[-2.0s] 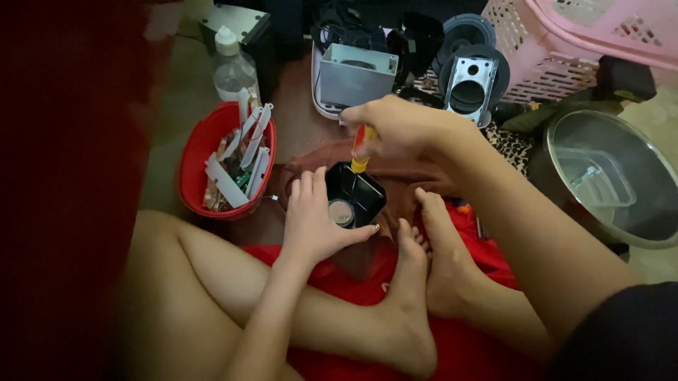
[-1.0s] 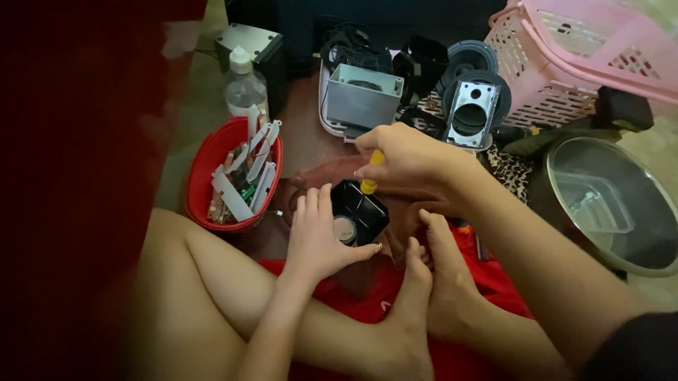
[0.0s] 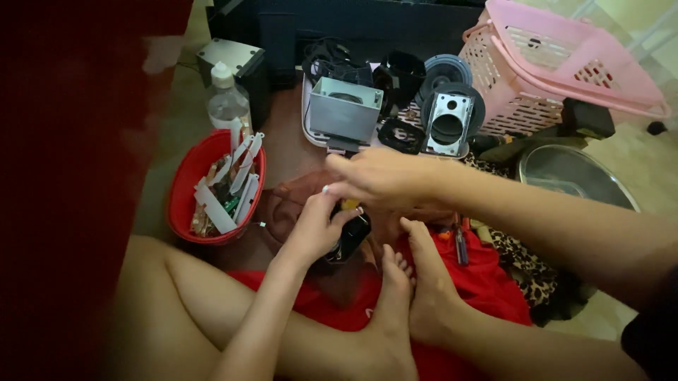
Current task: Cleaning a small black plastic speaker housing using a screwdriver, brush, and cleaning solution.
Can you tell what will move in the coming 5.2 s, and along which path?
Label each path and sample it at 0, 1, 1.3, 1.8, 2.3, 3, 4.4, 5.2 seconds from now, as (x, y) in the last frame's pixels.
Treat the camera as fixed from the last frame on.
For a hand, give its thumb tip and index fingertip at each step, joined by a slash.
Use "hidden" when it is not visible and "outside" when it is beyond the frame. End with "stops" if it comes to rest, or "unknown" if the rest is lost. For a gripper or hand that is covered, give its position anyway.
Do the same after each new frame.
yellow and red screwdriver: (351, 203) (348, 199) (349, 196) (347, 193) (351, 197) (349, 191) (356, 190) (356, 189)
left hand: (353, 213)/(357, 198) (352, 209)/(349, 192) (366, 209)/(343, 196) (366, 210)/(352, 190) (373, 203)/(354, 190) (361, 206)/(358, 187) (369, 208)/(358, 191) (361, 209)/(355, 182)
right hand: (335, 186)/(339, 173) (361, 200)/(347, 182) (341, 175)/(376, 173) (357, 198)/(348, 185) (351, 189)/(362, 173) (352, 189)/(355, 177) (361, 196)/(354, 182) (346, 190)/(357, 177)

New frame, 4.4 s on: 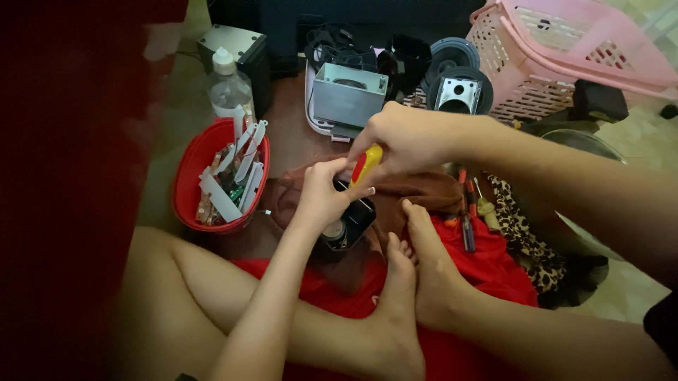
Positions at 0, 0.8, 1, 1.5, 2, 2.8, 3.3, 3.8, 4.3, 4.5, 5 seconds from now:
yellow and red screwdriver: (358, 177) (357, 176) (358, 176) (364, 154) (423, 108) (436, 101) (471, 139) (472, 152) stops
left hand: (372, 195)/(360, 179) (363, 197)/(356, 169) (346, 213)/(341, 170) (316, 195)/(326, 166) (335, 224)/(339, 216) (338, 206)/(343, 201) (306, 185)/(295, 144) (509, 336)/(510, 311) (508, 334)/(502, 326) (492, 306)/(487, 302) (388, 209)/(386, 201)
right hand: (363, 182)/(356, 168) (348, 177)/(358, 163) (350, 167)/(363, 154) (355, 136)/(378, 126) (421, 77)/(445, 81) (431, 66)/(448, 74) (463, 114)/(480, 117) (469, 129)/(484, 138) (465, 130)/(479, 140) (462, 127)/(477, 139) (467, 124)/(480, 132)

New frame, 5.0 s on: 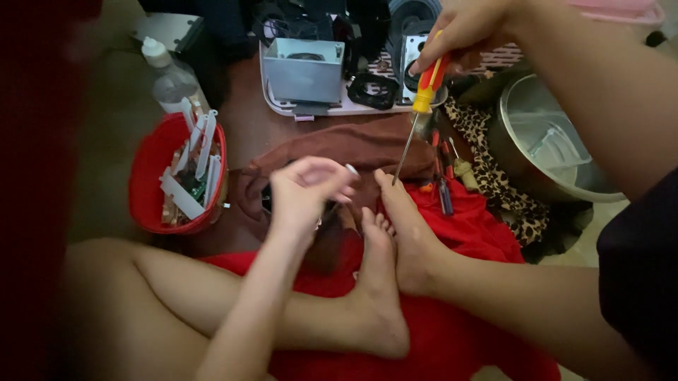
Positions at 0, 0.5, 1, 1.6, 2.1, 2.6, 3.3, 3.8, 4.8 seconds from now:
yellow and red screwdriver: (422, 102) (405, 93) (382, 100) (384, 142) (375, 163) stops
black plastic speaker housing: (297, 203) (297, 203) (297, 203) (310, 191) (304, 198) (297, 212) (293, 201) (304, 197) (309, 197)
small round speaker driver: (303, 209) (303, 209) (303, 209) (303, 209) (303, 209) (304, 214) (295, 209) (372, 96) (391, 126)
left hand: (344, 178)/(341, 171) (234, 53)/(231, 54) (282, 103)/(276, 98) (299, 163)/(283, 158) (340, 232)/(261, 179) (334, 227)/(262, 178) (331, 228)/(265, 181) (327, 227)/(268, 185) (338, 223)/(269, 180)
right hand: (420, 75)/(435, 82) (407, 66)/(421, 76) (382, 68)/(402, 75) (398, 120)/(406, 134) (394, 155)/(405, 158) (298, 203)/(298, 193) (301, 219)/(303, 204) (385, 84)/(375, 94) (398, 114)/(399, 133)

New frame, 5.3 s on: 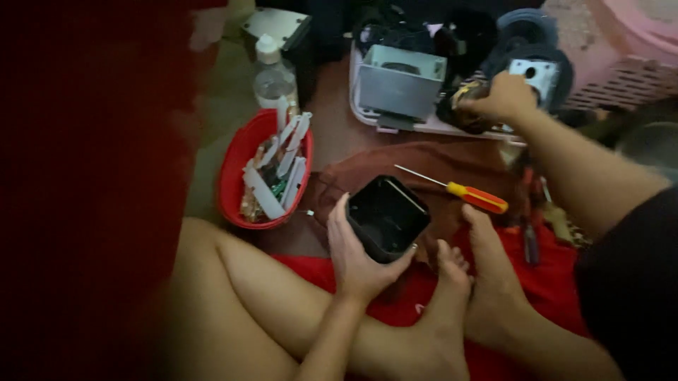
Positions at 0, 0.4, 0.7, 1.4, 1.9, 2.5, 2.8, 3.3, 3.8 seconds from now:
black plastic speaker housing: (387, 218) (389, 212) (388, 215) (388, 221) (389, 218) (417, 220) (416, 222) (412, 225) (433, 155)
small round speaker driver: (469, 98) (470, 93) (481, 108) stops
red and black pliers: (527, 175) (527, 175) (527, 175) (535, 175) (541, 176) (670, 171) (658, 158) (630, 202) (617, 207)
left hand: (414, 247)/(350, 192) (411, 238)/(350, 189) (410, 245)/(349, 194) (420, 260)/(351, 201) (421, 263)/(351, 195) (390, 256)/(427, 182) (415, 267)/(411, 166) (465, 277)/(367, 224) (452, 158)/(389, 123)
right hand: (462, 108)/(498, 100) (462, 103)/(496, 105) (525, 124)/(539, 131) (510, 188)/(540, 190) (539, 184)/(544, 192) (554, 160)/(564, 155) (539, 172)/(532, 151) (564, 171)/(560, 174) (529, 181)/(510, 180)

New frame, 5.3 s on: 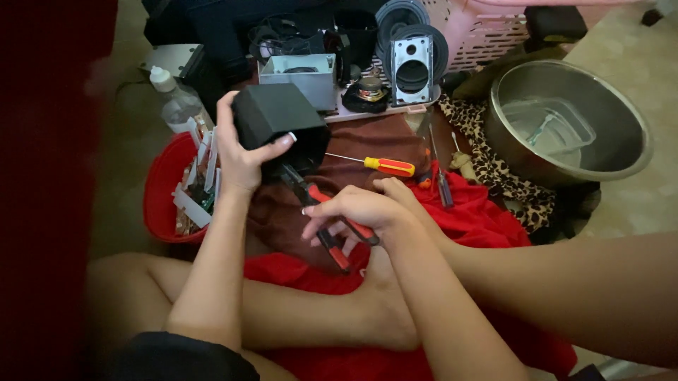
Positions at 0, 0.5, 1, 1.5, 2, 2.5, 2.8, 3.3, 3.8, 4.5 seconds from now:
black plastic speaker housing: (280, 129) (292, 127) (303, 135) (293, 118) (284, 128) (287, 125) (308, 133) (308, 129) (304, 139) (302, 140)
red and black pliers: (321, 206) (308, 212) (323, 221) (324, 207) (318, 209) (319, 207) (328, 209) (322, 211) (320, 213) (319, 220)
left hand: (296, 137)/(249, 94) (310, 141)/(261, 84) (295, 158)/(264, 110) (264, 88)/(271, 98) (257, 100)/(265, 105) (259, 96)/(267, 105) (290, 100)/(292, 110) (290, 95)/(291, 104) (290, 108)/(290, 117) (288, 112)/(289, 119)
right hand: (308, 213)/(310, 231) (291, 203)/(297, 217) (309, 240)/(311, 243) (323, 241)/(322, 228) (315, 245)/(311, 234) (320, 239)/(316, 238) (320, 246)/(323, 238) (321, 236)/(315, 231) stops

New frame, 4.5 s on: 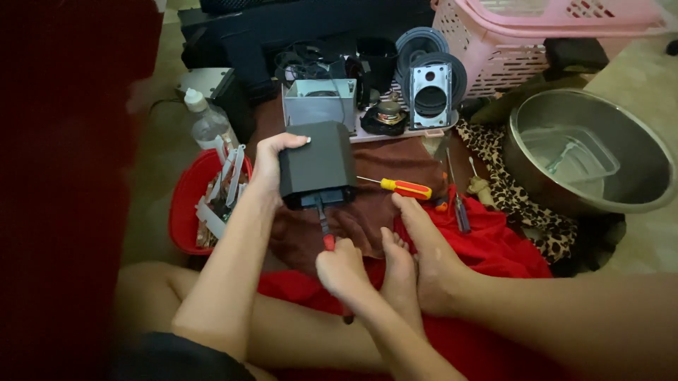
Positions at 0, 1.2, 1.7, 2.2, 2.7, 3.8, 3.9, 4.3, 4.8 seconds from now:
black plastic speaker housing: (316, 164) (330, 166) (312, 202) (313, 207) (297, 215) (297, 215) (297, 215) (297, 215) (308, 185)
red and black pliers: (329, 241) (372, 237) (454, 175) (428, 164) (409, 166) hidden hidden hidden hidden
clear bottle with white cap: (211, 126) (211, 126) (211, 126) (211, 126) (211, 126) (298, 96) (324, 128) (389, 180) (394, 194)
left hand: (303, 137)/(304, 143) (308, 133)/(312, 141) (279, 168)/(304, 185) (272, 192)/(314, 225) (217, 167)/(210, 173) (320, 101)/(276, 101) (341, 129)/(311, 128) (350, 245)/(257, 217) (331, 216)/(275, 174)
right hand: (331, 259)/(325, 254) (374, 253)/(387, 220) (453, 182)/(457, 188) (430, 188)/(436, 172) (414, 191)/(426, 163) (303, 150)/(310, 76) (315, 153)/(323, 103) (374, 208)/(376, 154) (384, 221)/(379, 169)

